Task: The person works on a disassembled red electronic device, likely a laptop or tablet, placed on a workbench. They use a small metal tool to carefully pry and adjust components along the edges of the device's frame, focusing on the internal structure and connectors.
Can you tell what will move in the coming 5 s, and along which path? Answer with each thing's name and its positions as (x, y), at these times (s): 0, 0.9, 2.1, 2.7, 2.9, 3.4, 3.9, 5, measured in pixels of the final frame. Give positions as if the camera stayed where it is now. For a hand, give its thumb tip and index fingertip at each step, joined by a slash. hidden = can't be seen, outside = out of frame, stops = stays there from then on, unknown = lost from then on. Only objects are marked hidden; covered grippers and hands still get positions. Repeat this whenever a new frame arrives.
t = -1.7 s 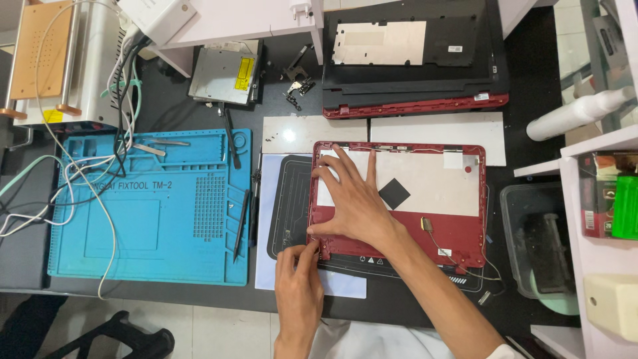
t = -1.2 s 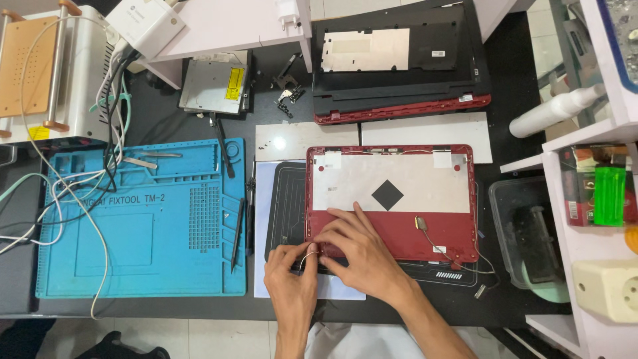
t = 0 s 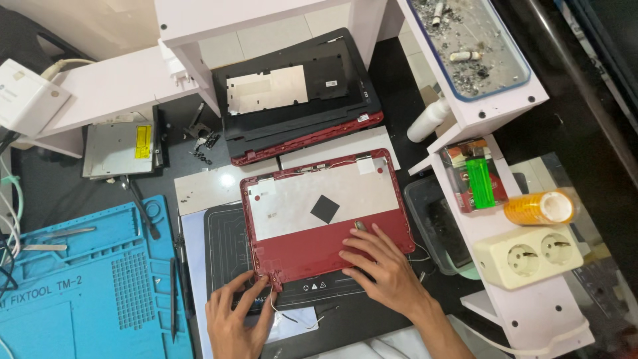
red laptop screen cover: (326, 215) (330, 203) stops
thin white and black antenna wires: (295, 320) (287, 297) (298, 269) (293, 272) (296, 265) (301, 259) (299, 254) (293, 260)
left hand: (271, 300)/(263, 281) (282, 283)/(268, 268) (278, 270)/(271, 262) (279, 269)/(272, 263) (278, 269)/(271, 262) (261, 268)/(260, 258) (265, 277)/(266, 261) (264, 276)/(264, 261)
right hand: (347, 272)/(342, 256) (356, 255)/(351, 239) (330, 260)/(329, 231) (280, 269)/(278, 259) (278, 266)/(279, 259) (281, 256)/(282, 251) (279, 250)/(282, 247) (274, 253)/(276, 248)

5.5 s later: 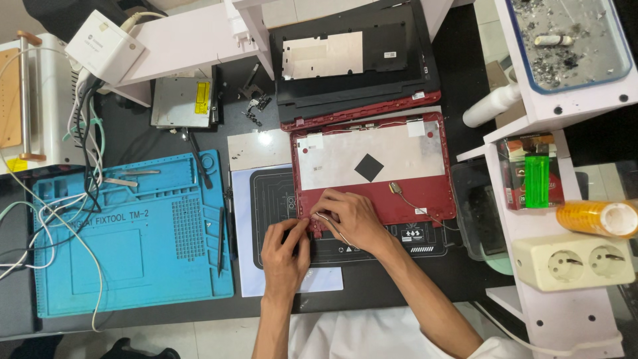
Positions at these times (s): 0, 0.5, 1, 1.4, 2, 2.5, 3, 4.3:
left hand: (303, 234)/(306, 219) (301, 243)/(309, 220) (299, 236)/(306, 218) (296, 228)/(308, 215) (295, 231)/(310, 215) (293, 244)/(310, 217) stops

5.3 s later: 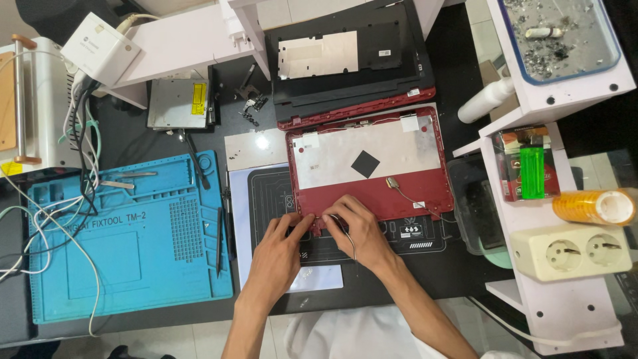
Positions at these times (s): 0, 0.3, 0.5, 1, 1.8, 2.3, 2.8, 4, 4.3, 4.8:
thin white and black antenna wires: (342, 229) (346, 226) (347, 227) (349, 238) (355, 246) (351, 251) (351, 250) (354, 247) stops
left hand: (292, 247)/(310, 215) (292, 249)/(311, 216) (293, 251)/(311, 216) (293, 247)/(311, 214) (293, 249)/(313, 214) (289, 249)/(316, 215) (285, 248)/(315, 217) (287, 253)/(315, 228) stops
right hand: (327, 217)/(328, 214) (328, 214)/(328, 212) (329, 214)/(329, 211) (329, 224)/(330, 221) (327, 230)/(329, 228) (326, 238)/(326, 234) (323, 240)/(327, 237) (332, 238)/(331, 233) stops

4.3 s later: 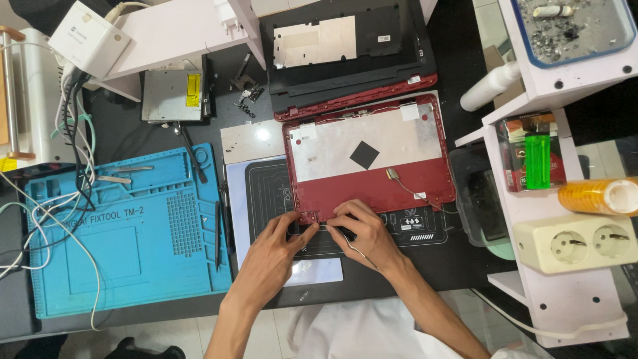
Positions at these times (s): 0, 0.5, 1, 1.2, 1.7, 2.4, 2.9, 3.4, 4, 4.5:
thin white and black antenna wires: (348, 243) (349, 243) (351, 238) (351, 233) (352, 225) (436, 211) stops
display cable with metal connector: (412, 191) (412, 191) (412, 191) (412, 191) (412, 191) (407, 195) (401, 213) (417, 220) (447, 201) (449, 201)
left hand: (286, 248)/(313, 224) (286, 251)/(314, 225) (296, 254)/(322, 224) (296, 255)/(323, 224) (298, 257)/(325, 222) (348, 234)/(345, 216) (368, 226)/(358, 201) (424, 185)/(446, 163) (428, 187)/(461, 175) (427, 190)/(466, 177)
right hand: (330, 229)/(330, 223) (330, 231)/(330, 226) (340, 238)/(338, 230) (351, 243)/(354, 227) (349, 236)/(343, 227) (429, 207)/(426, 194) (420, 224)/(415, 210) (427, 224)/(427, 216) (452, 215)/(454, 201) (455, 214)/(458, 206)

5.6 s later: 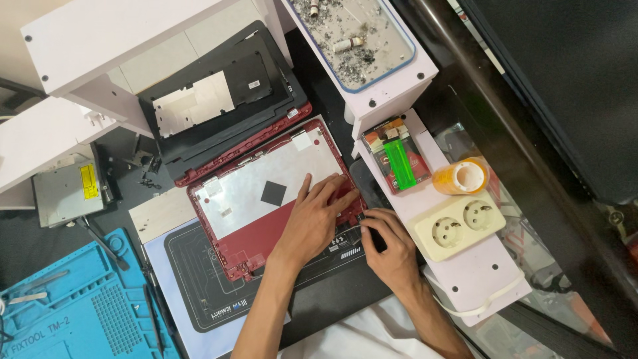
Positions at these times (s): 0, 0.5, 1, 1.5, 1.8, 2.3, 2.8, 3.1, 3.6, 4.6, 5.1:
right hand: (366, 227)/(366, 220) (365, 227)/(365, 221) (374, 222)/(375, 215) (376, 221)/(376, 214) (374, 221)/(374, 214) (370, 222)/(370, 216) (375, 221)/(375, 215) (376, 220)/(378, 213) (378, 219)/(379, 212) (381, 217)/(380, 210) (385, 207)/(380, 200)

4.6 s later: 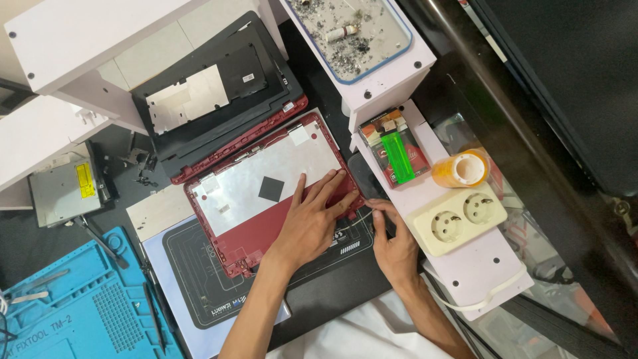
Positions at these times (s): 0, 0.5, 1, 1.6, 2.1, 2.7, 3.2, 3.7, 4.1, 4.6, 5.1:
display cable with metal connector: (364, 213) (364, 211) (364, 212) (363, 214) (364, 216) (362, 228) (356, 233) (353, 231) (351, 220) (348, 231) (339, 230)
left hand: (328, 221)/(356, 191) (330, 222)/(357, 190) (325, 222)/(354, 191) (330, 219)/(354, 189) (325, 218)/(352, 188) (324, 222)/(358, 192) (326, 227)/(361, 202) (329, 223)/(359, 199) (334, 217)/(349, 203) (343, 240)/(338, 236) (328, 239)/(329, 231)
right hand: (377, 212)/(376, 205) (381, 202)/(376, 195) (382, 197)/(376, 191) (381, 197)/(376, 191) (382, 206)/(378, 198) (375, 221)/(374, 215) (367, 226)/(365, 219) (362, 227)/(360, 219) (364, 219)/(366, 205) (359, 219)/(361, 208) (359, 223)/(358, 212)

